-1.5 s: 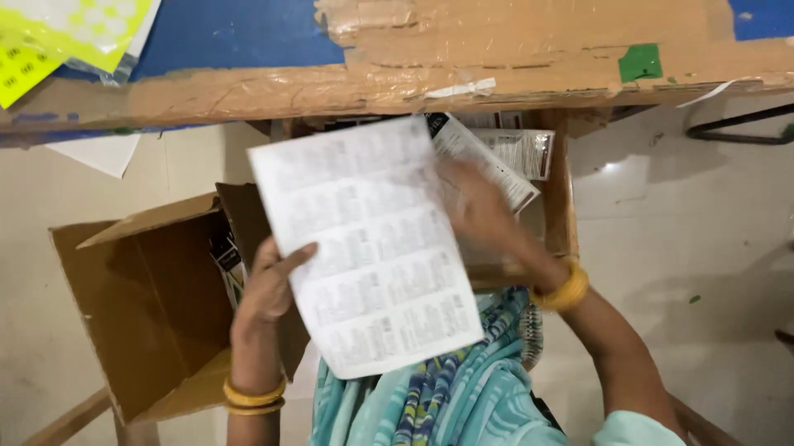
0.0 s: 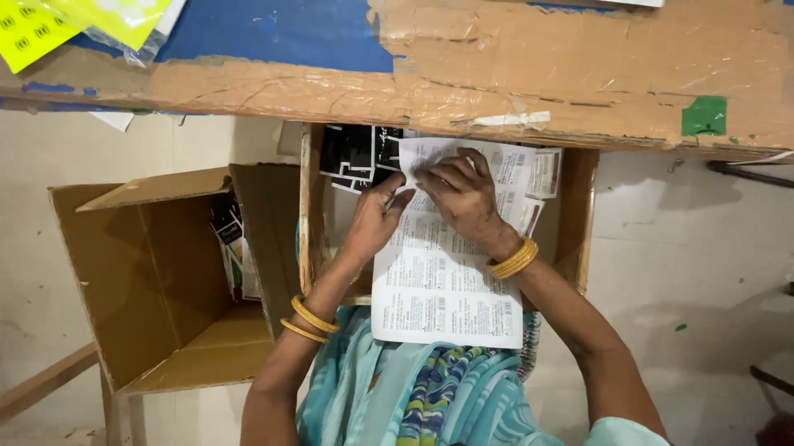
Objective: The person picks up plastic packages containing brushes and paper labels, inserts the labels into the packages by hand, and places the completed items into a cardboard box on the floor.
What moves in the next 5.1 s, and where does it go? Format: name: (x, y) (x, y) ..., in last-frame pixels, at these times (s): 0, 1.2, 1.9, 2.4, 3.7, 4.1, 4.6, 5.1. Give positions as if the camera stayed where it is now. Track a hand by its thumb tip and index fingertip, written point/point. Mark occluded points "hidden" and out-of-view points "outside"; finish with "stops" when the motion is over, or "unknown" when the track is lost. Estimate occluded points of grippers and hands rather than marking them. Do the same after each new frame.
white sheet of printed labels: (453, 242) (432, 240) (432, 240) (432, 240) (432, 240) (432, 240) (432, 240) (437, 218)
white printed label: (432, 160) (444, 215) (459, 142) (479, 97) (473, 77) (470, 79) (465, 81) (463, 257)
black and white brush package: hidden outside (489, 87) (472, 84) (472, 84) (472, 84) (477, 83) (460, 258)
left hand: (411, 193)/(414, 178) (413, 233)/(423, 215) (421, 164)/(431, 147) (431, 119)/(420, 83) (428, 91)/(386, 31) (429, 92)/(388, 37) (403, 119)/(399, 90) (401, 151)/(369, 127)
right hand: (424, 188)/(420, 174) (476, 148)/(493, 91) (544, 120)/(529, 56) (529, 102)/(543, 100) (512, 80)/(523, 78) (509, 83)/(522, 78) (423, 175)/(467, 60) (491, 273)/(475, 226)

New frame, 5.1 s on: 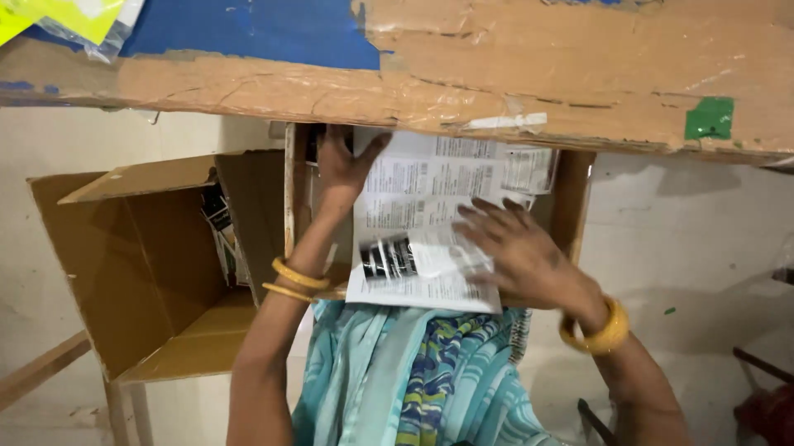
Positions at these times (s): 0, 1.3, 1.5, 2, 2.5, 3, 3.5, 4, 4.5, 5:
white sheet of printed labels: (424, 208) (409, 205) (404, 204) (421, 208) stops
white printed label: hidden (448, 163) (459, 184) (515, 218) (480, 202) (508, 133) (516, 110) (524, 84) (490, 49) (488, 46)
black and white brush package: outside outside outside outside outside (469, 60) stops
left hand: (384, 140)/(351, 115) (384, 137)/(382, 114) (368, 130)/(364, 111) (461, 262)/(450, 207) (411, 223)/(409, 211) (423, 159)/(417, 135) (432, 127)/(427, 110) (428, 109)/(427, 97) (420, 65)/outside (423, 58)/outside
right hand: (478, 267)/(461, 219) (455, 179)/(448, 170) (478, 209)/(476, 202) (538, 267)/(536, 255) (462, 14)/outside (573, 152)/(554, 89) (554, 109)/(538, 104) (537, 99)/(547, 99) (508, 71)/(517, 69) (509, 72)/(521, 73)

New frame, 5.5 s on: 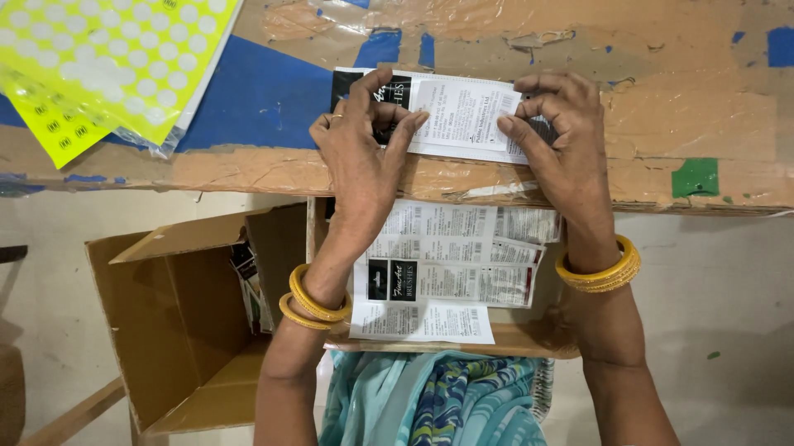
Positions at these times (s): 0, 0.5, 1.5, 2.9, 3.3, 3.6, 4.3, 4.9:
white sheet of printed labels: (427, 245) (427, 245) (427, 245) (404, 229) (417, 227) (427, 215) stops
white printed label: (466, 115) (466, 115) (438, 295) (411, 263) stops
black and white brush package: (463, 116) (463, 116) (432, 296) (411, 263) stops
white printed label: hidden hidden hidden (452, 207) (424, 332) (668, 165) (639, 125) (645, 121)
left hand: (422, 117)/(383, 73) (424, 118)/(382, 69) (391, 229)/(397, 211) (442, 171)/(440, 148) (470, 175)/(478, 148) (526, 160)/(568, 134) outside (462, 65)/outside
right hand: (501, 125)/(511, 125) (493, 132)/(516, 123) (493, 286)/(496, 232) (452, 228)/(452, 227) (456, 341)/(459, 342) (711, 159)/(713, 161) (687, 108)/(695, 107) (691, 110)/(693, 112)

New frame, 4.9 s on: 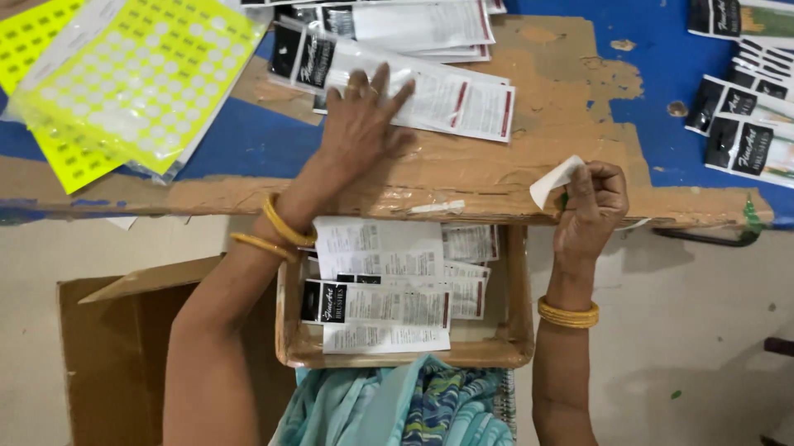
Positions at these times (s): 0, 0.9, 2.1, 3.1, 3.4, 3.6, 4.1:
white printed label: (555, 180) (449, 212) (400, 192) (398, 145) stops
black and white brush package: (391, 84) (382, 167) (383, 165) (395, 149) stops
left hand: (414, 141)/(410, 87) (408, 239)/(374, 174) (370, 211)/(361, 197) (366, 160)/(345, 146) stops
right hand: (585, 171)/(587, 173) (488, 195)/(501, 195) (446, 195)/(452, 185) (432, 145)/(441, 146) stops

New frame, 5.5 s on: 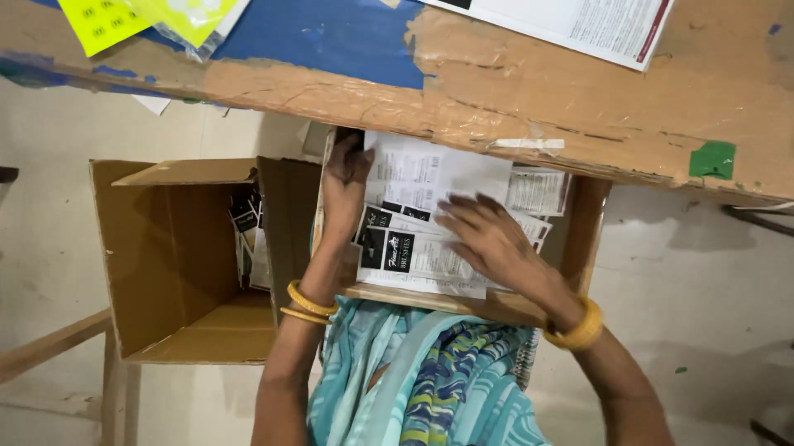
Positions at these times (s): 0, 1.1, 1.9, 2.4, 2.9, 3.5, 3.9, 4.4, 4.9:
white sheet of printed labels: (428, 196) (419, 209) (422, 213) (423, 214) (429, 204) stops
white printed label: hidden (396, 191) (396, 191) (394, 188) (468, 239) (462, 218) (465, 168) (479, 142) (501, 100)
black and white brush package: (552, 15) (552, 15) (552, 15) (552, 15) (552, 15) (513, 59) (500, 90) stops
left hand: (370, 157)/(353, 136) (373, 169)/(366, 150) (371, 164)/(366, 152) (381, 153)/(377, 135) (398, 202)/(392, 178) (436, 216)/(431, 212) (436, 159)/(431, 151) (440, 150)/(431, 138) (452, 104)/(445, 95)
right hand: (449, 246)/(441, 218) (386, 178)/(385, 168) (381, 182)/(380, 167) (400, 195)/(391, 189) (486, 219)/(487, 207) (497, 99)/(524, 28) (565, 170)/(537, 121) (499, 165)/(506, 149) (542, 104)/(561, 92)

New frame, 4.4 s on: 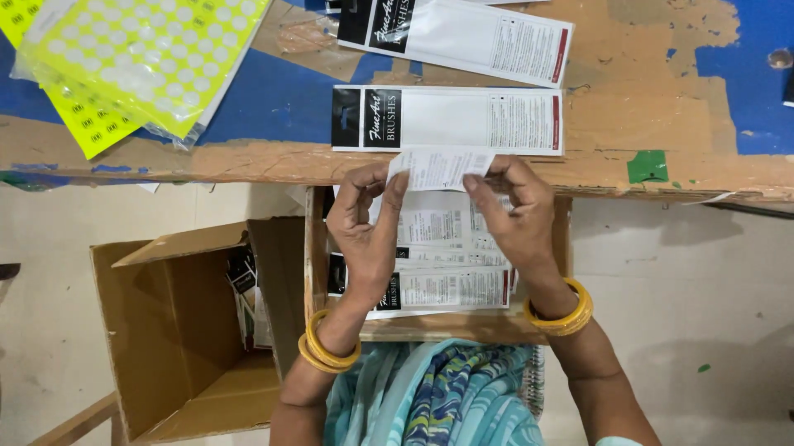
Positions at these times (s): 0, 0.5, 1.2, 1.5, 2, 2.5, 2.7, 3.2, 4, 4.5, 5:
white printed label: (440, 168) (453, 128) (455, 115) (456, 116) (451, 119) (450, 122) (449, 121) (447, 120) (454, 159) (449, 271) (446, 274)
black and white brush package: (447, 120) (447, 120) (447, 120) (447, 120) (448, 121) (446, 123) (445, 122) (447, 121) (456, 159) (447, 273) (446, 274)
left hand: (402, 183)/(392, 172) (406, 139)/(398, 132) (409, 122)/(384, 99) (414, 126)/(383, 97) (409, 124)/(374, 90) (409, 125)/(376, 94) (409, 124)/(375, 93) (427, 129)/(381, 75) (335, 215)/(330, 195) (358, 212)/(357, 207) (359, 220)/(344, 195)
right hand: (462, 187)/(467, 170) (491, 126)/(506, 113) (488, 119)/(507, 92) (483, 122)/(515, 85) (478, 129)/(493, 129) (480, 132)/(512, 96) (480, 132)/(512, 96) (463, 124)/(504, 84) (458, 200)/(463, 139) (445, 240)/(444, 209) (370, 230)/(365, 215)

